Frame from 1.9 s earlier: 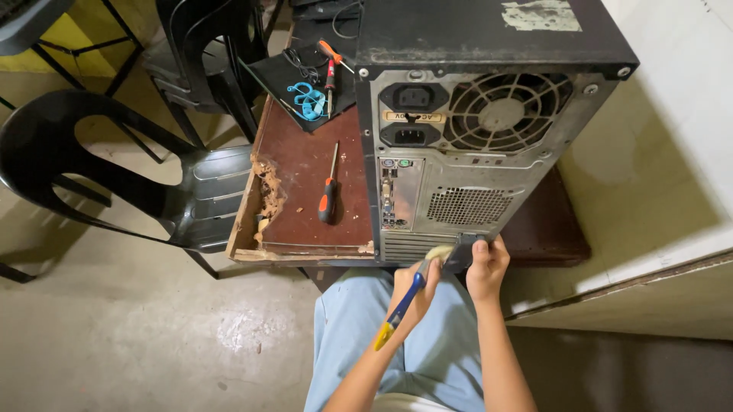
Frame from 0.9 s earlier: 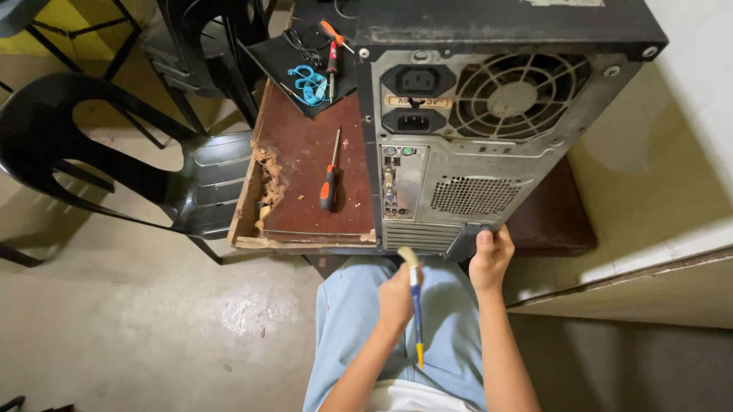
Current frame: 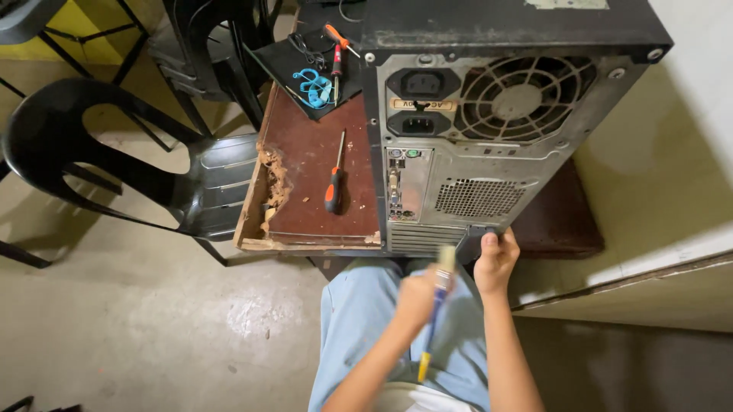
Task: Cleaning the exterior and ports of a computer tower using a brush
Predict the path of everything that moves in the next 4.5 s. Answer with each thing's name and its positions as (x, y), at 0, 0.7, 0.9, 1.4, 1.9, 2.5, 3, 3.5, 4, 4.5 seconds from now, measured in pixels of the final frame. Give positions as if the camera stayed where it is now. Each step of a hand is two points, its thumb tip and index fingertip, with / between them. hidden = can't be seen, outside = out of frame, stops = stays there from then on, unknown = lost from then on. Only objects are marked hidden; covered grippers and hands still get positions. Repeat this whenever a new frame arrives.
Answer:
blue and yellow paintbrush: (436, 311) (401, 297) (453, 311) (370, 295) (440, 299) (384, 290) (389, 290) (401, 293) (396, 295) (391, 288)
left hand: (442, 277)/(439, 278) (404, 249)/(405, 254) (478, 287)/(459, 275) (372, 241)/(376, 249) (465, 271)/(461, 258) (403, 240)/(392, 263) (404, 244)/(392, 264) (416, 247)/(402, 268) (407, 233)/(400, 255) (410, 235)/(402, 256)

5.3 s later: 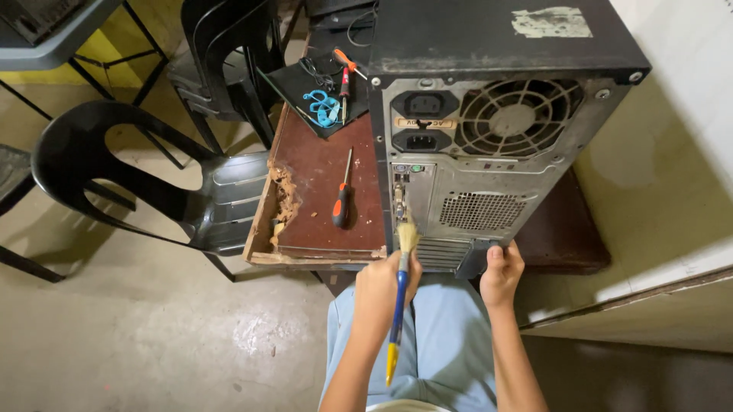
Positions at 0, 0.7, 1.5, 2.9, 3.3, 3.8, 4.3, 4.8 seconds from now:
blue and yellow paintbrush: (400, 299) (400, 294) (398, 294) (389, 282) (380, 289) (376, 280) (365, 290) (388, 267)
left hand: (415, 259)/(404, 272) (418, 252)/(402, 261) (417, 252)/(403, 266) (405, 225)/(394, 252) (399, 226)/(390, 257) (403, 231)/(382, 248) (398, 234)/(373, 256) (419, 220)/(398, 236)

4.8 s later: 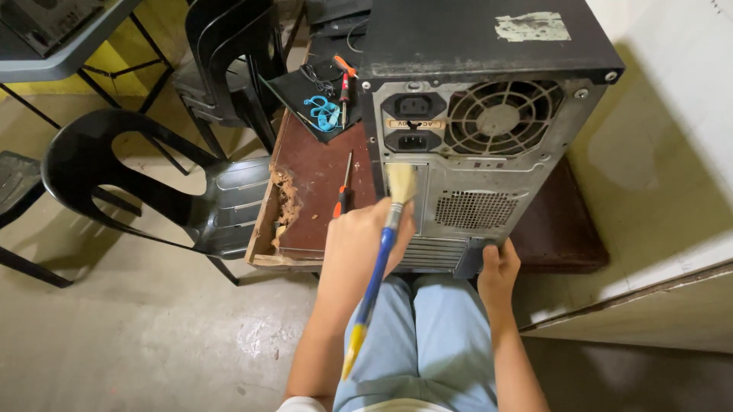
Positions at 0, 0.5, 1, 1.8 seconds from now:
blue and yellow paintbrush: (380, 262) (379, 279) (381, 240) (363, 233)
left hand: (409, 216)/(389, 232) (416, 219)/(396, 242) (410, 177)/(399, 206) (404, 175)/(405, 189)

